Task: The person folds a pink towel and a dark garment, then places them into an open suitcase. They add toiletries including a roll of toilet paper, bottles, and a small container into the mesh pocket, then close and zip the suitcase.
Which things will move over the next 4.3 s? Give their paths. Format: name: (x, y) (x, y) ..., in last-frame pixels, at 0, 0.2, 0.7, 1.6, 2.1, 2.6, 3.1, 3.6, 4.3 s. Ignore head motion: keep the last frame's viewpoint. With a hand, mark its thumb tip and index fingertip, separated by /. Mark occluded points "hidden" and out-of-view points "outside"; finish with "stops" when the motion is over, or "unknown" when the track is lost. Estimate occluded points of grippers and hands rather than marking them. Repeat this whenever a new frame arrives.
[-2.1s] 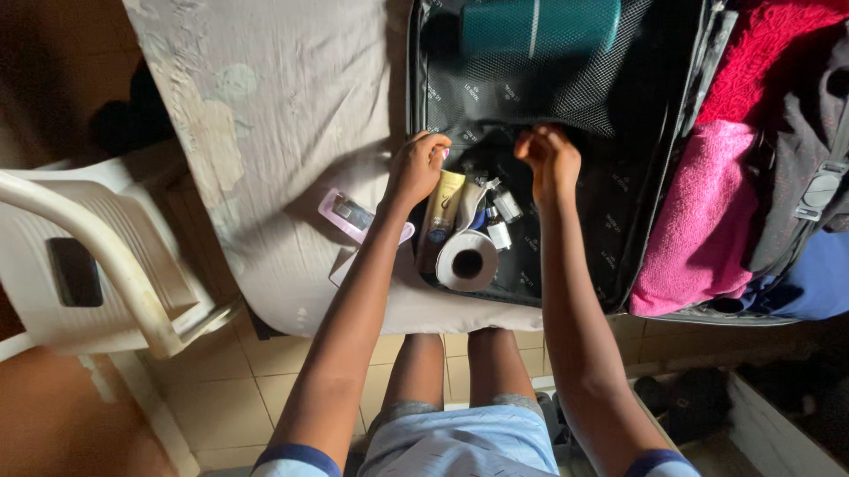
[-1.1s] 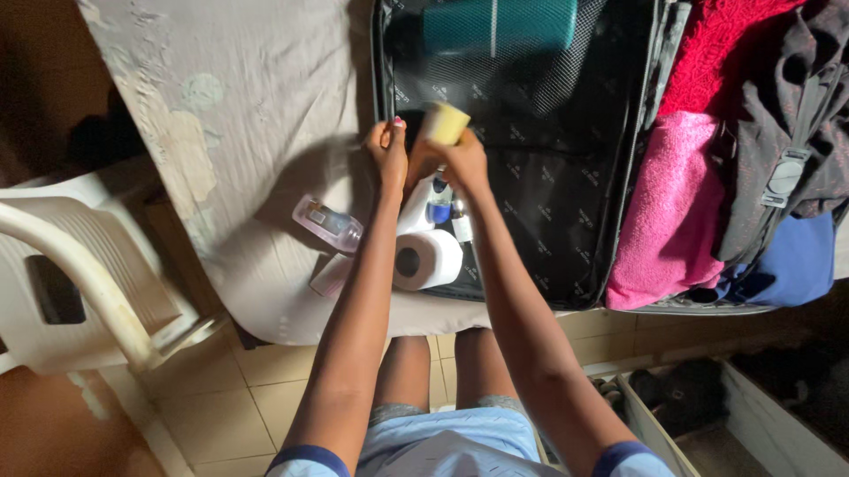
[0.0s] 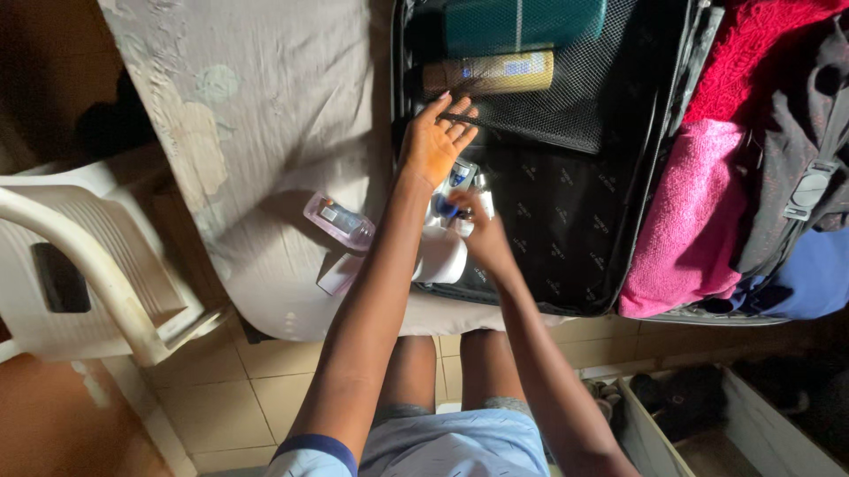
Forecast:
white toilet paper roll: (442, 256) (431, 257) (554, 238) (550, 238) (591, 127) (597, 81) (583, 80) stops
blue-capped roll-on deodorant: (456, 183) (456, 183) (456, 183) (456, 183) (456, 183) (456, 183) (456, 183) (457, 182) (454, 130)
left hand: (441, 97)/(452, 93) (455, 88)/(472, 95) (474, 170)/(469, 164) (502, 154)/(498, 151) (498, 129)/(512, 135) (495, 130)/(510, 129) (457, 134)/(450, 112) (461, 193)/(437, 168) (465, 128)/(462, 133)
right hand: (448, 218)/(458, 183) (427, 279)/(438, 220) (553, 248)/(583, 220) (550, 254)/(555, 225) (573, 156)/(589, 152) (578, 116)/(617, 108) (573, 151)/(572, 153) (468, 201)/(488, 190) (476, 199)/(481, 189)

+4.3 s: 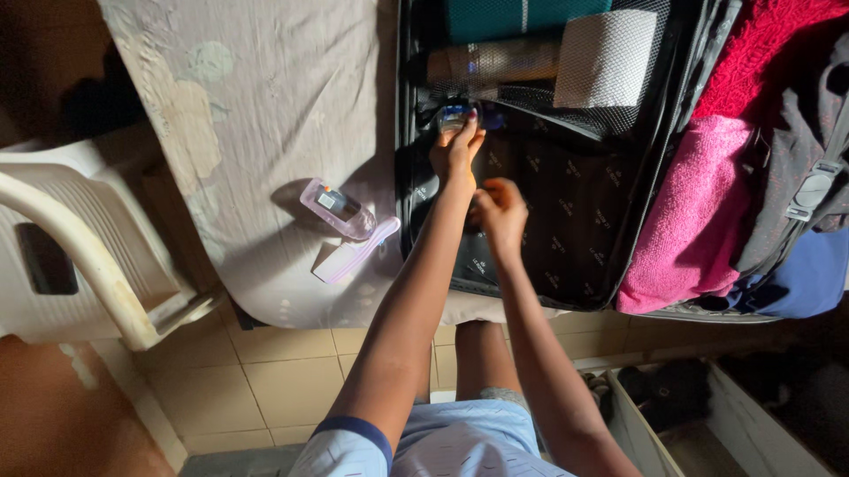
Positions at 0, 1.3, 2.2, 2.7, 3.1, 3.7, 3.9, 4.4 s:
blue-capped roll-on deodorant: (464, 118) (452, 118) (452, 118) (452, 118) (452, 118) (495, 152) (505, 144) (534, 107)
small white-labelled dropper bottle: (480, 201) (501, 107) stops
small white-labelled dropper bottle: (475, 216) (501, 129) (501, 129) (501, 129) (501, 129) hidden hidden hidden
clear pink bottle: (338, 209) (336, 209) (519, 218) (447, 181) (440, 170) (448, 145) (453, 140) (464, 103)
left hand: (473, 117)/(468, 122) (342, 192)/(290, 186) (420, 118)/(444, 123) (418, 140)/(426, 138) (449, 186)/(425, 181) (470, 178)/(429, 148) (476, 168)/(429, 150) (490, 123)/(480, 123)
right hand: (482, 191)/(487, 181) (504, 179)/(509, 168) (533, 239)/(540, 218) (451, 203)/(464, 180) (458, 173)/(465, 150) (486, 149)/(503, 132) (492, 144)/(512, 144) (545, 142)/(537, 138)

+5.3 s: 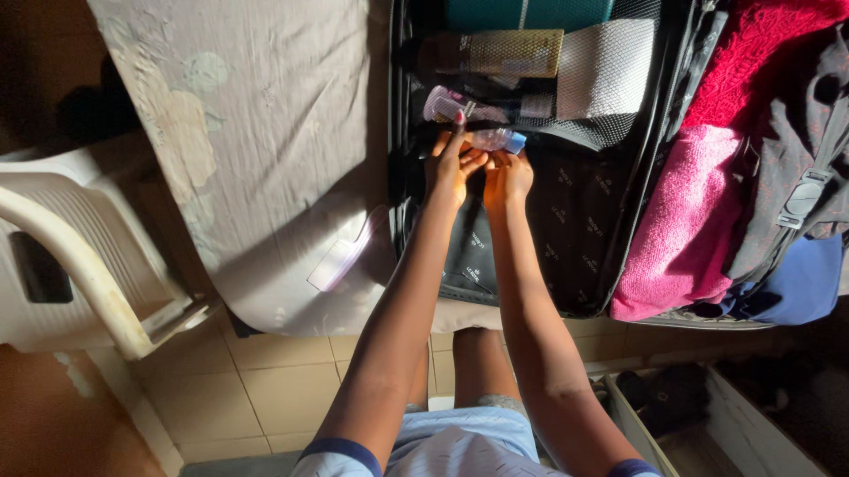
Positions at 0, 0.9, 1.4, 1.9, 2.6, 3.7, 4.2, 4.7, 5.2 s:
clear pink bottle: (471, 122) (482, 115) (482, 115) (482, 115) (482, 115) (510, 127) stops
lilac comb: (344, 256) (322, 275) (534, 192) (503, 100) (502, 84) (512, 98) stops
left hand: (462, 130)/(462, 131) (468, 120)/(479, 129) (429, 102)/(460, 125) (428, 127)/(459, 130) (453, 130)/(461, 127) (490, 128)/(491, 135) (575, 152)/(578, 151) (509, 146)/(510, 144) (441, 125)/(440, 129)
right hand: (507, 147)/(508, 135) (357, 276)/(348, 266) (567, 239)/(565, 221) (559, 138)/(561, 131) (530, 99)/(526, 97) (553, 146)/(544, 146) (605, 153)/(589, 165) (615, 155)/(606, 161) (600, 159)/(589, 158)

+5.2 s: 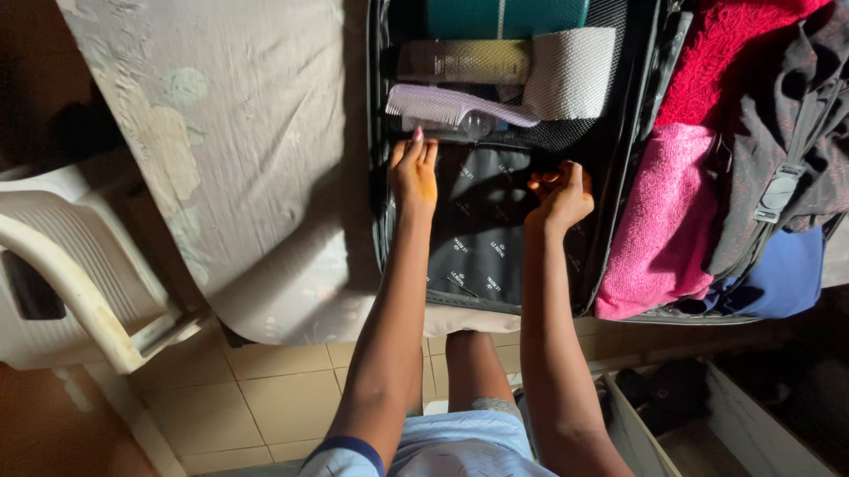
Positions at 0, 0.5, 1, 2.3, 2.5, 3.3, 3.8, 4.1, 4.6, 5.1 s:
black suitcase with orange trim: (613, 156) (613, 156) (613, 156) (613, 156) (613, 156) (611, 175) outside outside outside outside
left hand: (419, 134)/(419, 138) (422, 126)/(422, 129) (417, 137)/(415, 139) (402, 148)/(400, 150) (412, 160)/(383, 151) (366, 210)/(364, 202) (606, 272)/(578, 256) outside (706, 163)/(614, 163) (650, 160)/(575, 158)
right hand: (574, 164)/(564, 163) (463, 138)/(467, 145) (473, 140)/(475, 158) (513, 149)/(509, 156) (510, 157)/(525, 156) (400, 183)/(450, 125) outside/(583, 451) outside (835, 294)/(822, 278) outside

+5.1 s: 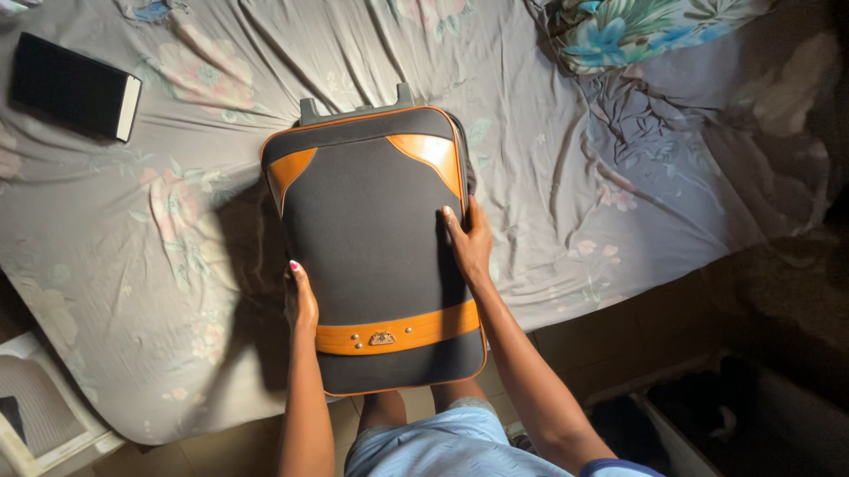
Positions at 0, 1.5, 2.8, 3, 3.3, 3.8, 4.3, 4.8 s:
black suitcase with orange trim: (377, 249) (374, 250) (399, 265) (397, 259) (394, 250) (395, 246) (400, 239) (404, 245)
left hand: (295, 266)/(289, 268) (343, 271)/(274, 250) (372, 202)/(317, 168) (383, 195)/(331, 160) (385, 192)/(334, 155) (383, 193)/(331, 156) (372, 247)/(331, 223) (348, 331)/(313, 319)
right hand: (444, 213)/(465, 200) (349, 151)/(354, 136) (470, 132)/(472, 125) (474, 131)/(475, 125) (475, 132)/(480, 128) (486, 242)/(479, 238) (481, 180)/(483, 182) (489, 190)/(488, 192)

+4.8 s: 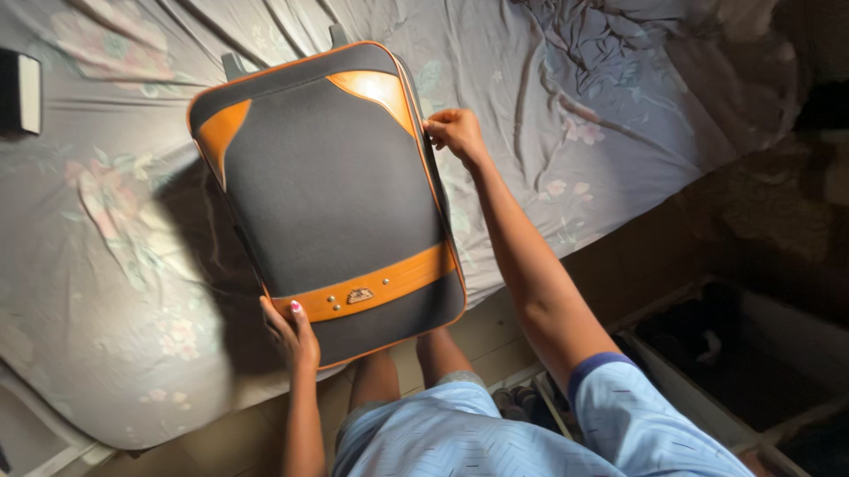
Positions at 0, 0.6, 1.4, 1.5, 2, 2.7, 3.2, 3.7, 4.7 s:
black suitcase with orange trim: (332, 201) (337, 226) (363, 248) (359, 250) (364, 261) (371, 266) (407, 269) (406, 263) (354, 262)
left hand: (297, 306)/(260, 300) (302, 343)/(269, 331) (340, 399)/(318, 375) (343, 397)/(319, 375) (348, 405)/(315, 379) (333, 389)/(330, 377) (343, 377)/(342, 362) (335, 367)/(340, 359) (434, 362)/(385, 333)
right hand: (428, 125)/(428, 128) (465, 265)/(469, 270) (489, 313)/(487, 306) (484, 303)/(483, 299) (481, 306)/(479, 307) (403, 367)/(401, 369) (347, 370)/(340, 371) (361, 375)/(357, 371) (475, 299)/(478, 287)

